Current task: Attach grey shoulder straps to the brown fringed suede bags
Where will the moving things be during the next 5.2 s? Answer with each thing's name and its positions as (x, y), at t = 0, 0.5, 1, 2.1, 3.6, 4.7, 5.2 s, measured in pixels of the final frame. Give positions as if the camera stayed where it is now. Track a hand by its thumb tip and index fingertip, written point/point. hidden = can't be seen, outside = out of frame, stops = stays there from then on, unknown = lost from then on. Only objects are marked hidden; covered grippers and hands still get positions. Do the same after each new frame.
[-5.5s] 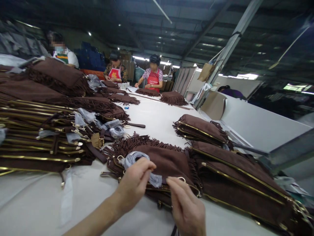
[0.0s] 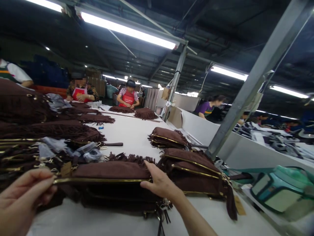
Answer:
brown fringed suede bag: (112, 172) (93, 181) (158, 130) (176, 152) stops
brown fringed suede bag: hidden hidden (127, 184) (129, 178) stops
right hand: (142, 186)/(142, 162) (118, 235)/(125, 178) (178, 125)/(172, 121) (161, 200)/(149, 186) (130, 181)/(128, 186) (78, 216)/(80, 219) (57, 217)/(51, 229)

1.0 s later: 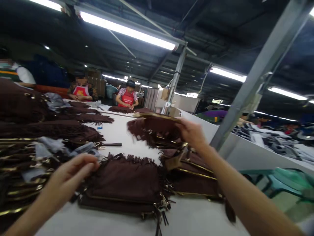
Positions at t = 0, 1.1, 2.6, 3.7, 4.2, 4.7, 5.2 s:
brown fringed suede bag: (157, 130) (175, 152) stops
brown fringed suede bag: (125, 184) (128, 177) stops
left hand: (92, 165)/(95, 164) (122, 178)/(121, 183) (64, 190)/(64, 200) outside/(30, 235) (24, 230)/(31, 234) (48, 228)/(64, 215) (124, 227)/outside
right hand: (178, 124)/(172, 120) (159, 200)/(148, 185) (129, 181)/(127, 185) (76, 215)/(78, 218) (55, 215)/(49, 227) (110, 203)/(110, 210) unknown

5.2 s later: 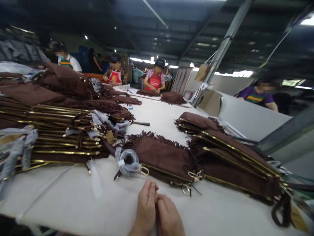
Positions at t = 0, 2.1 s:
left hand: (157, 184)/(158, 195) (175, 174)/(175, 171)

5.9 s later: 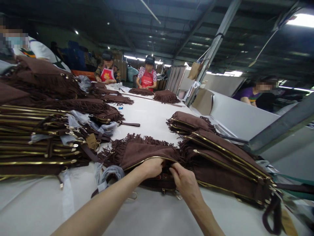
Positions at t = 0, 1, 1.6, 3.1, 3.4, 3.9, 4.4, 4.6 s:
coiled grey shoulder strap: (111, 177) (138, 186) (134, 181) (172, 196) (175, 198) (168, 194) (173, 192) (175, 190)
right hand: (171, 169)/(169, 171) (166, 171)/(163, 172) (168, 173)/(167, 178) (168, 168)/(168, 175) (168, 170)/(172, 172) (178, 163)/(173, 163) (185, 167)/(184, 166) (187, 173)/(184, 164)

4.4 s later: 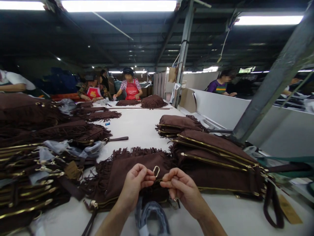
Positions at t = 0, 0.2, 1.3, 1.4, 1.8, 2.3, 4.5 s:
brown fringed suede bag: (135, 172) (134, 173) (133, 177) (134, 178) (134, 176) (133, 176) (128, 170)
left hand: (150, 167)/(147, 173) (154, 172)/(152, 176) (157, 182)/(151, 184) (157, 182)/(152, 184) (157, 188)/(158, 193) (156, 188)/(157, 196) (123, 179)/(126, 184)
right hand: (170, 180)/(169, 178) (171, 187)/(168, 176) (159, 187)/(156, 187) (158, 187)/(155, 189) (160, 185)/(157, 189) (159, 185)/(157, 194) (128, 183)/(124, 180)

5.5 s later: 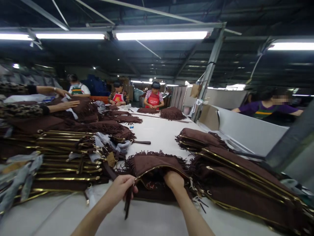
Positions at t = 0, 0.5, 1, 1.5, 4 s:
brown fringed suede bag: (155, 170) (157, 170) (156, 173) (188, 124) hidden
left hand: (137, 180)/(136, 188) (139, 183)/(139, 180) (127, 176)/(126, 179) unknown
right hand: (166, 172)/(165, 177) (147, 196)/(142, 182) (194, 191)/(192, 182) (210, 129)/(204, 123) (130, 196)/(126, 202)

